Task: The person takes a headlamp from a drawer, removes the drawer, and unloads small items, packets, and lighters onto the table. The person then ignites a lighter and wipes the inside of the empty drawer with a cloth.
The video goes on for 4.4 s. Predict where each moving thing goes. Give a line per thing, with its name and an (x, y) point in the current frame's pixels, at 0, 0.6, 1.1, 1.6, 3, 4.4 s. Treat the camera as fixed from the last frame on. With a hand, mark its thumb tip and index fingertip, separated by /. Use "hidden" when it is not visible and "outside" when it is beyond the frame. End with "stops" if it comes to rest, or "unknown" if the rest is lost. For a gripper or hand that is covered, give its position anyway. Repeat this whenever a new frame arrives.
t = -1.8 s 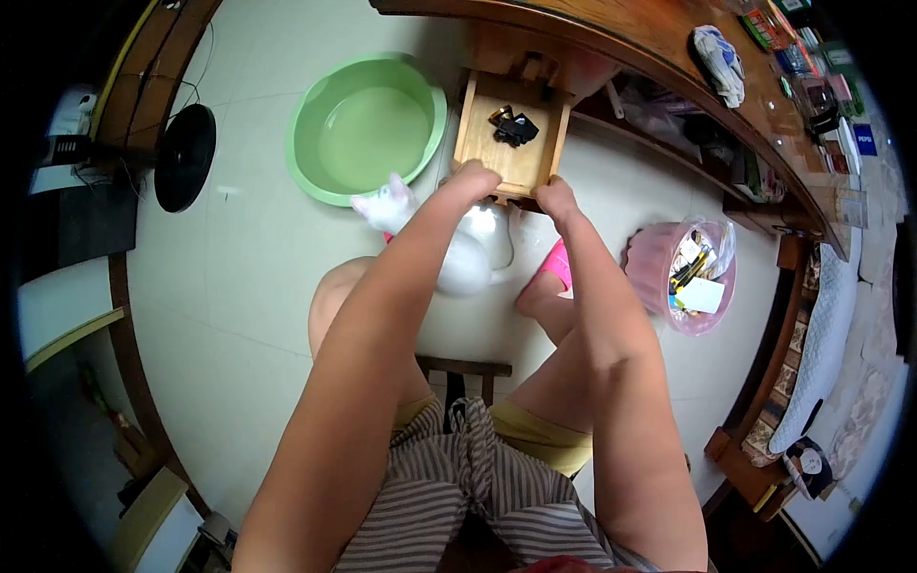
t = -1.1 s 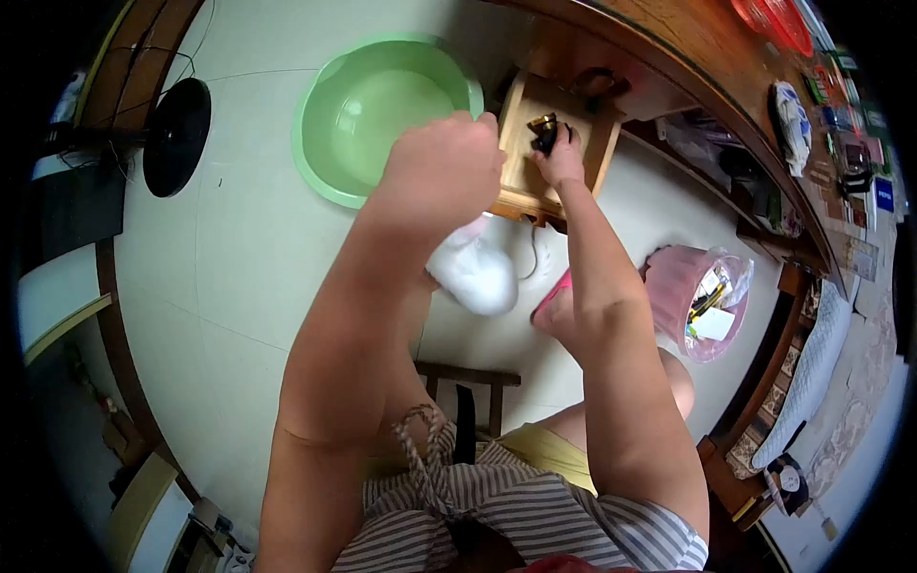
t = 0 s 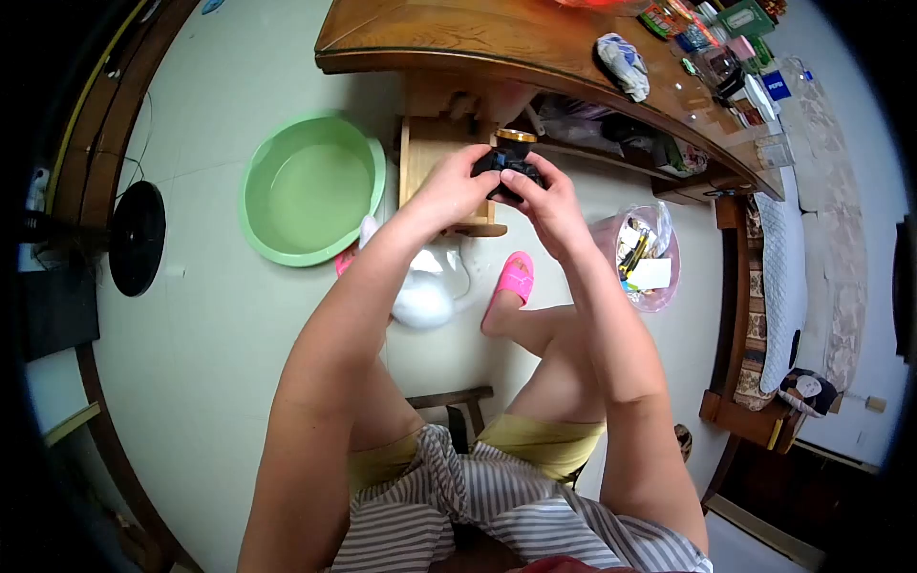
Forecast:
black and gold headlamp: (509, 165) (526, 184) (547, 185) (543, 184) (546, 187) (534, 191)
left hand: (493, 177)/(490, 152) (517, 160)/(538, 164) (532, 150)/(546, 173) (549, 162)/(580, 188) (547, 147)/(582, 190) (533, 148)/(562, 194)
right hand: (507, 174)/(505, 157) (556, 184)/(552, 164) (559, 193)/(580, 169) (578, 190)/(577, 156) (583, 187)/(576, 160) (567, 184)/(562, 199)

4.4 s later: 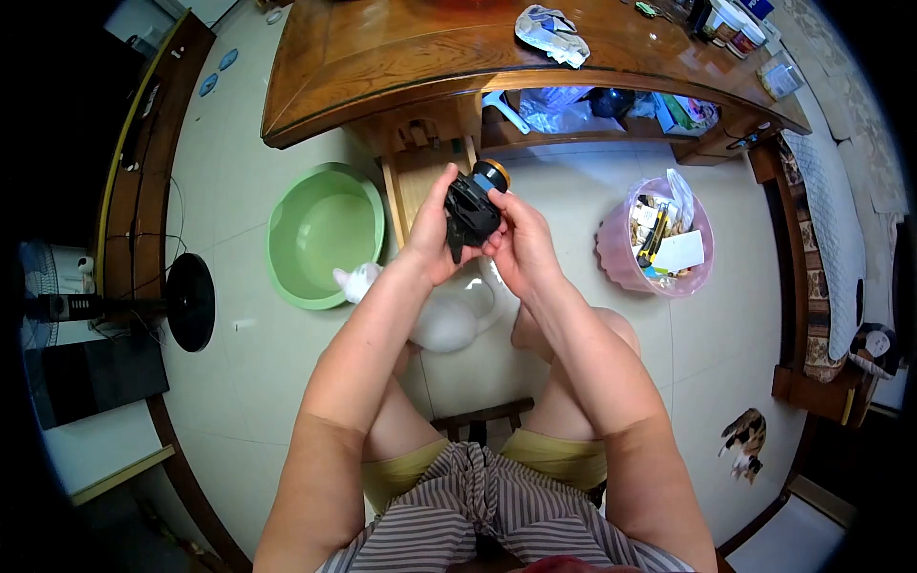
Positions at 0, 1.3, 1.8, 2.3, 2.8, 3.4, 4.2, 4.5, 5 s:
black and gold headlamp: (474, 205) (476, 213) (474, 217) (469, 218) (468, 208) (480, 191) (485, 169) (457, 37) (478, 25)
left hand: (449, 164)/(497, 200) (458, 173)/(492, 209) (453, 176)/(490, 211) (448, 177)/(489, 212) (450, 172)/(488, 199) (463, 207)/(453, 160) (459, 214)/(422, 160) (401, 173)/(394, 150) (310, 180)/(314, 164)
right hand: (500, 188)/(500, 205) (494, 194)/(485, 207) (490, 194)/(483, 211) (486, 193)/(480, 212) (499, 186)/(485, 199) (521, 177)/(493, 172) (474, 162)/(484, 143) (457, 49)/(439, 11) (455, 195)/(454, 166)

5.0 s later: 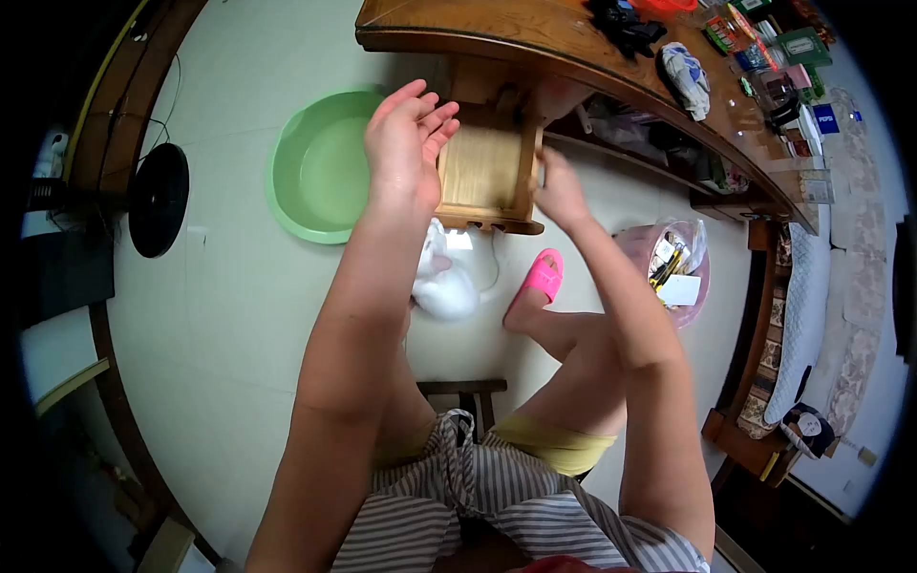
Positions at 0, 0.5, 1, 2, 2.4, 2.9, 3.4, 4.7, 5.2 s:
wooden drawer: (484, 169) (484, 169) (484, 169) (489, 172) (489, 172) (491, 175) (494, 189) (578, 281) (550, 181)
brown folded card sleeve: hidden hidden (463, 125) (524, 174) stops
teal lighter: hidden hidden (494, 137) (577, 264) stops
gold lighter: hidden hidden (472, 147) (473, 187) stops
left hand: (424, 105)/(421, 86) (407, 104)/(405, 92) (403, 111)/(404, 104) (449, 208)/(448, 200) (440, 201)/(437, 193) (463, 283)/(457, 277) (434, 307)/(427, 293) (466, 456)/(441, 442) (418, 399)/(404, 389)
right hand: (531, 175)/(538, 147) (492, 148)/(494, 120) (480, 187)/(469, 164) (521, 192)/(523, 178) (522, 194)/(525, 182) (528, 201)/(527, 190) (533, 227)/(534, 216) (639, 363)/(635, 334) (638, 275)/(630, 272)

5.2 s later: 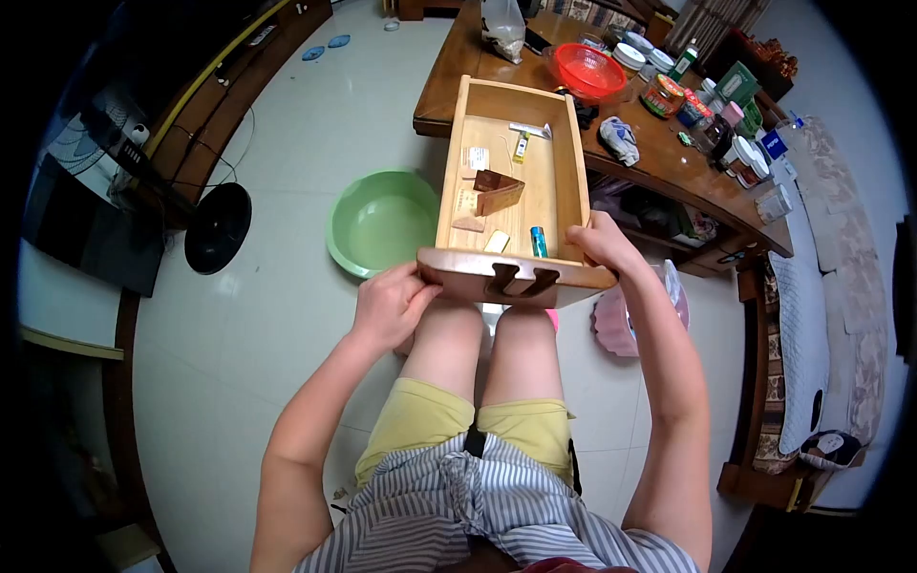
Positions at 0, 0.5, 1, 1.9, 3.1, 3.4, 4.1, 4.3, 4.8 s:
brown folded card sleeve: (500, 189) (500, 189) (500, 189) (500, 189) (482, 141) (475, 147) (476, 191) (520, 152) (538, 166)
small card with white label: (474, 162) (474, 162) (474, 162) (474, 162) (478, 165) (476, 168) (476, 211) (493, 176) (478, 169)
tan printed paper packet: (468, 211) (468, 211) (468, 211) (468, 211) (468, 211) (468, 211) (473, 226) (485, 194) (538, 190)
left hand: (434, 290)/(425, 291) (438, 296)/(433, 285) (399, 245)/(406, 232) (518, 242)/(498, 242) (518, 241)/(501, 241) (517, 230)/(507, 226) (450, 185)/(456, 170) (462, 179)/(452, 161) (464, 173)/(471, 173)
right hand: (568, 233)/(567, 239) (566, 237)/(563, 227) (576, 173)/(583, 159) (533, 141)/(534, 129) (480, 168)/(493, 142) (480, 172)/(487, 141) (480, 217)/(486, 189) (504, 183)/(501, 169) (524, 192)/(526, 162)

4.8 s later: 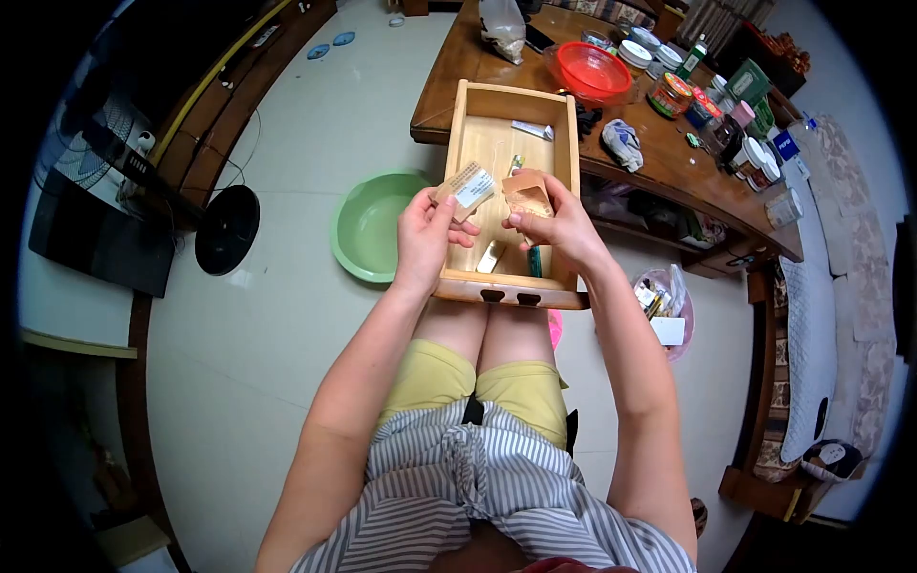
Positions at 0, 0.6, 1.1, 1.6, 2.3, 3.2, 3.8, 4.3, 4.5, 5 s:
brown folded card sleeve: (526, 188) (532, 205) (544, 190) (537, 193) (539, 210) (540, 213) (537, 212) (558, 192) (559, 199) (522, 210)
small card with white label: (466, 191) (466, 190) (479, 196) (465, 192) (487, 206) (491, 212) (486, 210) (498, 214) (496, 208) (499, 219)
tan printed paper packet: (529, 209) (544, 222) (553, 207) (548, 208) (522, 225) (524, 234) (513, 241) (532, 242) (527, 244) (514, 255)
left hand: (451, 195)/(460, 193) (452, 200)/(455, 189) (465, 209)/(460, 201) (453, 206)/(453, 198) (472, 215)/(477, 202) (474, 219)/(477, 205) (468, 217)/(470, 202) (478, 220)/(480, 209) stops
right hand: (512, 214)/(516, 181) (523, 225)/(520, 204) (550, 210)/(554, 169) (544, 214)/(545, 177) (536, 229)/(536, 194) (551, 215)/(535, 187) (534, 223)/(530, 188) (549, 206)/(550, 188) (546, 210)/(555, 188) (533, 226)/(534, 193)

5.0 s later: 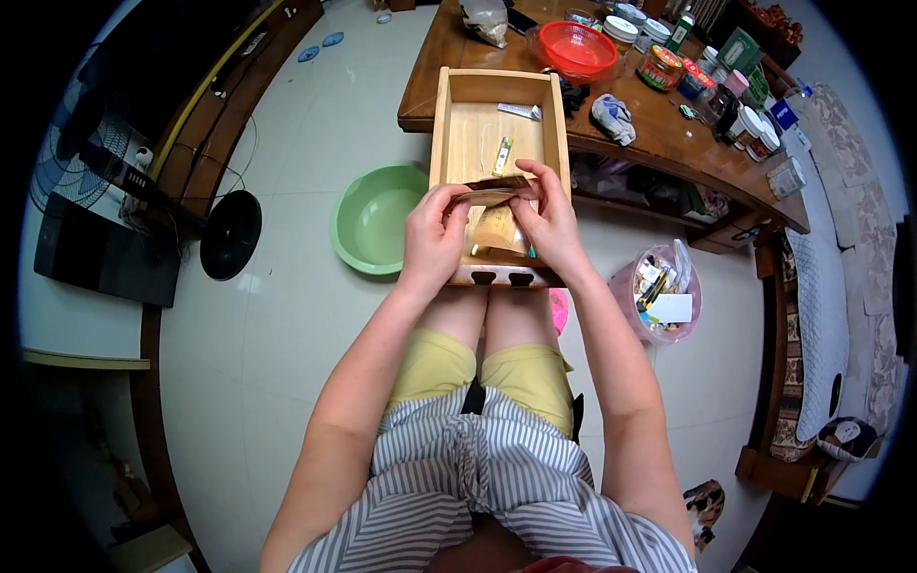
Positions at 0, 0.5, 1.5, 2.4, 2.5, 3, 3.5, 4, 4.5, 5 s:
brown folded card sleeve: (497, 183) (484, 189) (458, 172) (473, 171) (476, 174) (497, 193) (501, 199) (486, 185) stops
small card with white label: (481, 198) (481, 200) (462, 189) (471, 180) (472, 180) hidden hidden hidden hidden hidden
tan printed paper packet: (499, 232) (493, 240) (469, 232) (483, 203) (485, 194) (495, 203) (500, 207) (484, 189) stops
left hand: (464, 203)/(465, 195) (466, 206)/(454, 175) (451, 182)/(456, 171) (462, 182)/(471, 166) (467, 181)/(479, 163) (491, 208)/(498, 172) (505, 217)/(511, 182) (460, 175)/(469, 174) (460, 173)/(479, 183) (460, 177)/(468, 164)
right hand: (519, 203)/(518, 170) (500, 206)/(500, 181) (494, 211)/(491, 181) (498, 211)/(496, 188) (496, 200)/(505, 175) (509, 187)/(510, 186) (521, 182)/(515, 183) (515, 189)/(508, 181) (506, 198)/(498, 181) (507, 202)/(504, 174)

